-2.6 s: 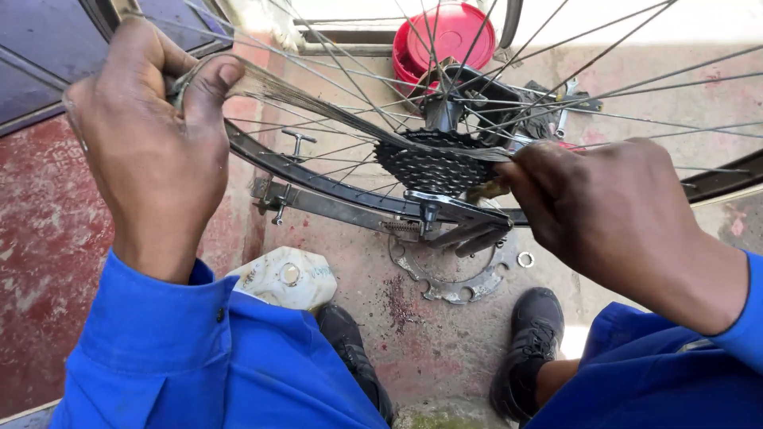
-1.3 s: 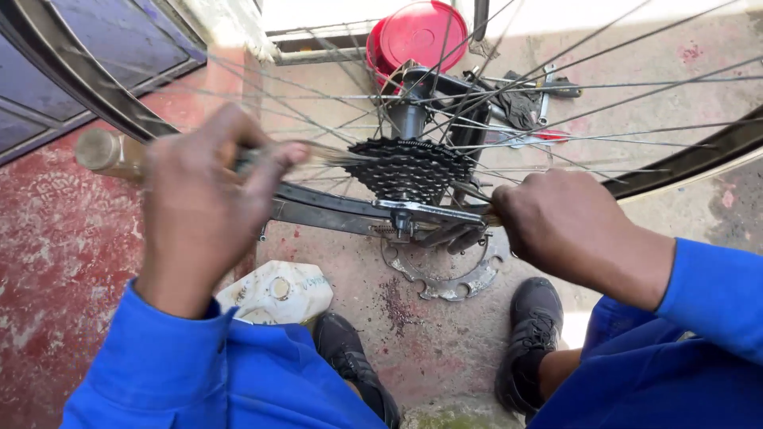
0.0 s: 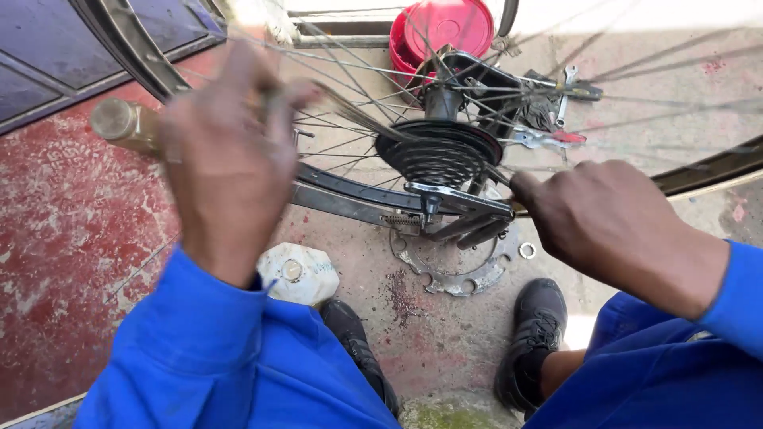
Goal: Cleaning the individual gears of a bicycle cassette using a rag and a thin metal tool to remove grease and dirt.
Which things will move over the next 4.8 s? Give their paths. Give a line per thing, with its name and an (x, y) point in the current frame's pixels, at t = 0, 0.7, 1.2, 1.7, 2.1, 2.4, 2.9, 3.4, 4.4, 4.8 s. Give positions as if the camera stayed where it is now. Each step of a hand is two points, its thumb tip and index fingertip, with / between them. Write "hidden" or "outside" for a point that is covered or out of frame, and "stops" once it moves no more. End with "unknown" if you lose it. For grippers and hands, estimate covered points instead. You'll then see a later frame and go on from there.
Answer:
dirty grey rag strip: (364, 120) (368, 110) (368, 116) (380, 134) (387, 133) (398, 132) (379, 129) (385, 135) (406, 139) (381, 127)
spoked bicycle wheel with black cassette: (439, 133) (464, 136) (456, 137) (435, 137) (437, 129) (456, 131) (456, 137) (441, 137) (454, 138) (460, 134)
left hand: (310, 80)/(271, 99) (258, 44)/(219, 80) (257, 44)/(220, 82) (343, 117)/(298, 135) (375, 135)/(333, 148) (312, 89)/(281, 109) (335, 92)/(291, 111) (356, 114)/(314, 130) (394, 138)/(353, 149) (332, 104)/(291, 126)
right hand: (525, 193)/(536, 189) (554, 167)/(564, 160) (552, 175)/(545, 154) (534, 197)/(551, 200) (551, 201)/(581, 226) (550, 196)/(556, 182) (540, 210)/(561, 195) (550, 209)/(549, 206) (550, 208)/(578, 229) (552, 197)/(569, 200)

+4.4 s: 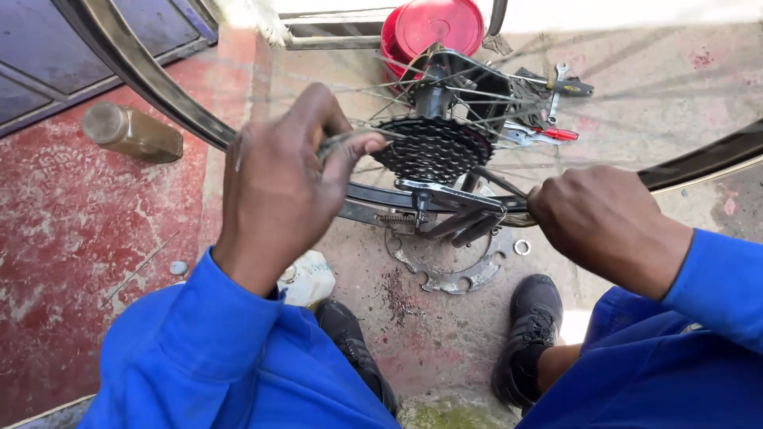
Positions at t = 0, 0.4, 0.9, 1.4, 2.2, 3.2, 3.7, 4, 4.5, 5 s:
dirty grey rag strip: (387, 135) (361, 123) (353, 131) (349, 120) (389, 134) (431, 188) (479, 256) (431, 246) (487, 247) (480, 230)
left hand: (374, 134)/(332, 147) (310, 103)/(269, 126) (299, 109)/(262, 134) (275, 85)/(231, 115) (375, 129)/(337, 143) (389, 153)/(388, 162) (471, 234)/(473, 259) (490, 276)/(472, 273) (459, 283)/(442, 281) (417, 173)/(436, 190)
right hand: (536, 198)/(565, 218) (536, 187)/(553, 189) (517, 196)/(534, 189) (546, 176)/(550, 163) (566, 201)/(576, 214) (612, 277)/(599, 259) (493, 286)/(514, 284) (494, 275)/(504, 287) (526, 225)/(545, 240) (515, 317)/(542, 319)

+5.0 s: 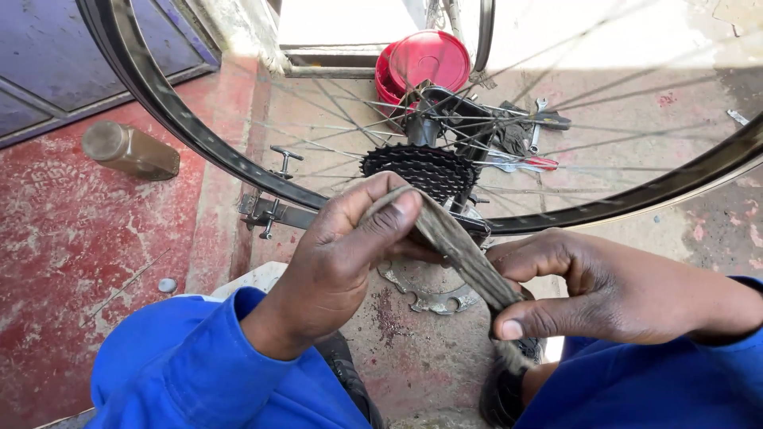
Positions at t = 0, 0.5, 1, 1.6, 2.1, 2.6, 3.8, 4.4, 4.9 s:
dirty grey rag strip: (465, 256) (450, 248) (450, 257) (454, 180) (435, 165) (432, 167) (427, 176) (454, 185) (458, 189)
left hand: (407, 203)/(424, 219) (384, 193)/(404, 204) (402, 233)/(415, 232) (384, 185)/(364, 177) (358, 158)/(336, 160) (356, 161)/(334, 162) (360, 168)/(346, 168) (333, 160)/(325, 165) (316, 150)/(308, 148)
right hand: (498, 339)/(524, 341) (512, 324)/(539, 330) (499, 302)/(472, 268) (528, 193)/(533, 182) (499, 185)/(494, 175) (499, 188)/(492, 179) (504, 216)/(505, 221) (514, 199)/(523, 204) (490, 192)/(520, 217)

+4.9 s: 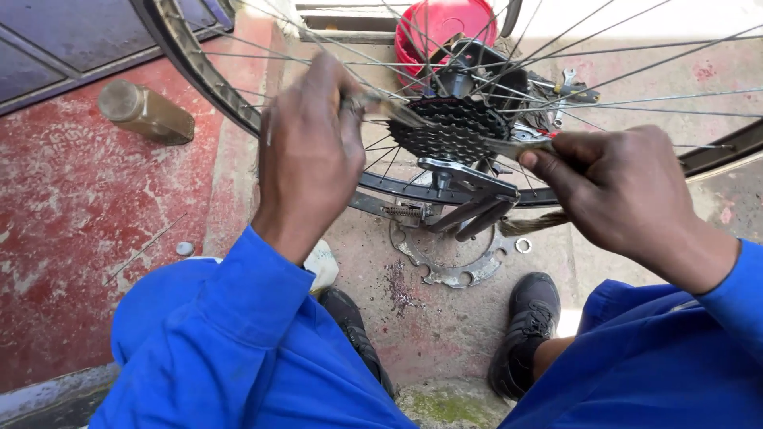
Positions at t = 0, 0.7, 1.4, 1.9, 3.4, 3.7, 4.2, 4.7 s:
dirty grey rag strip: (495, 144) (431, 114) (418, 113) (404, 112) (380, 128) (388, 119) (392, 113) (384, 117)
spoked bicycle wheel with black cassette: (451, 113) (474, 119) (459, 109) (471, 111) (446, 111) (465, 117) (479, 121) (464, 118)
left hand: (351, 97)/(345, 92) (325, 58)/(318, 59) (300, 98)/(295, 91) (299, 87)/(302, 81) (317, 118)/(306, 123) (272, 90)/(269, 95) (259, 67)/(247, 76) (251, 79)/(249, 80)
right hand: (526, 152)/(554, 180) (508, 148)/(548, 197) (513, 147)/(518, 170) (511, 152)/(524, 185) (539, 155)/(547, 154) (511, 155)/(533, 187) (515, 150)/(551, 193) (513, 162)/(542, 191)

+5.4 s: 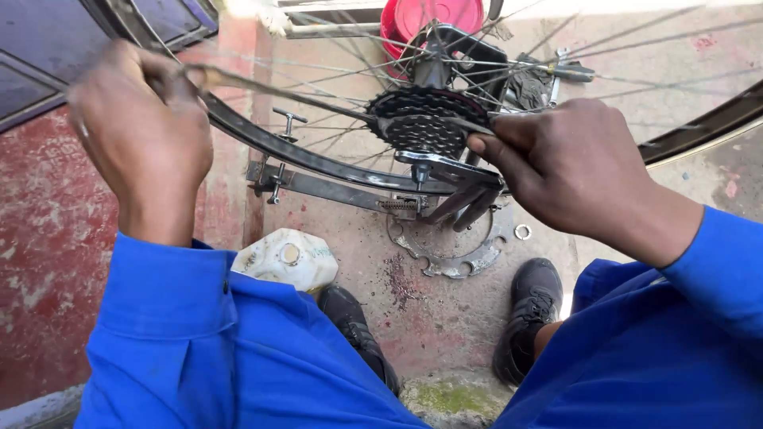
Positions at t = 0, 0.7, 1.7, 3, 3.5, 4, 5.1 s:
dirty grey rag strip: (334, 108) (322, 108) (329, 115) (312, 118) (310, 107) (324, 111) (320, 114)
spoked bicycle wheel with black cassette: (429, 104) (412, 106) (409, 110) (414, 111) (429, 113) (416, 115) (406, 115)
left hand: (177, 73)/(170, 87) (165, 85)/(160, 92) (156, 80)/(156, 85) (147, 82)/(135, 100) (126, 56)/(108, 69) (142, 61)/(119, 59) (145, 76)/(124, 80)
right hand: (480, 136)/(525, 175) (460, 141)/(497, 162) (479, 156)/(517, 178) (472, 134)/(494, 154) (474, 145)/(512, 173) (481, 167)/(513, 190) (510, 155)/(535, 180)

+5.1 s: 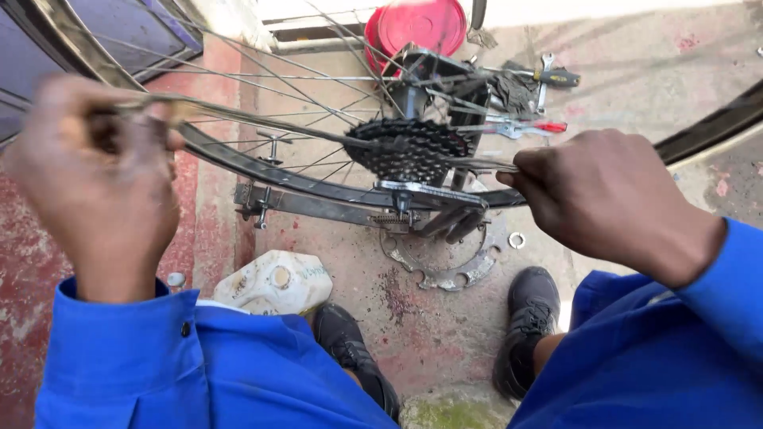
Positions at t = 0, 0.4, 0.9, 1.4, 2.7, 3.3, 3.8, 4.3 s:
dirty grey rag strip: (322, 135) (306, 121) (294, 148) (240, 219) (446, 208) (422, 158) (419, 157) (428, 147)
spoked bicycle wheel with black cassette: (409, 132) (404, 129) (382, 117) (403, 119) stops
left hand: (148, 102)/(126, 107) (88, 66)/(42, 58) outside outside (407, 230)/(398, 220) (352, 159)/(340, 142) (351, 156)/(342, 143) (352, 146)/(359, 117)
right hand: (515, 170)/(540, 193) (498, 244)/(529, 253) (466, 263)/(460, 216) (478, 276)/(447, 246) (497, 217)/(484, 194) (500, 190)/(490, 167) (482, 183)/(493, 182) (489, 178)/(484, 167)

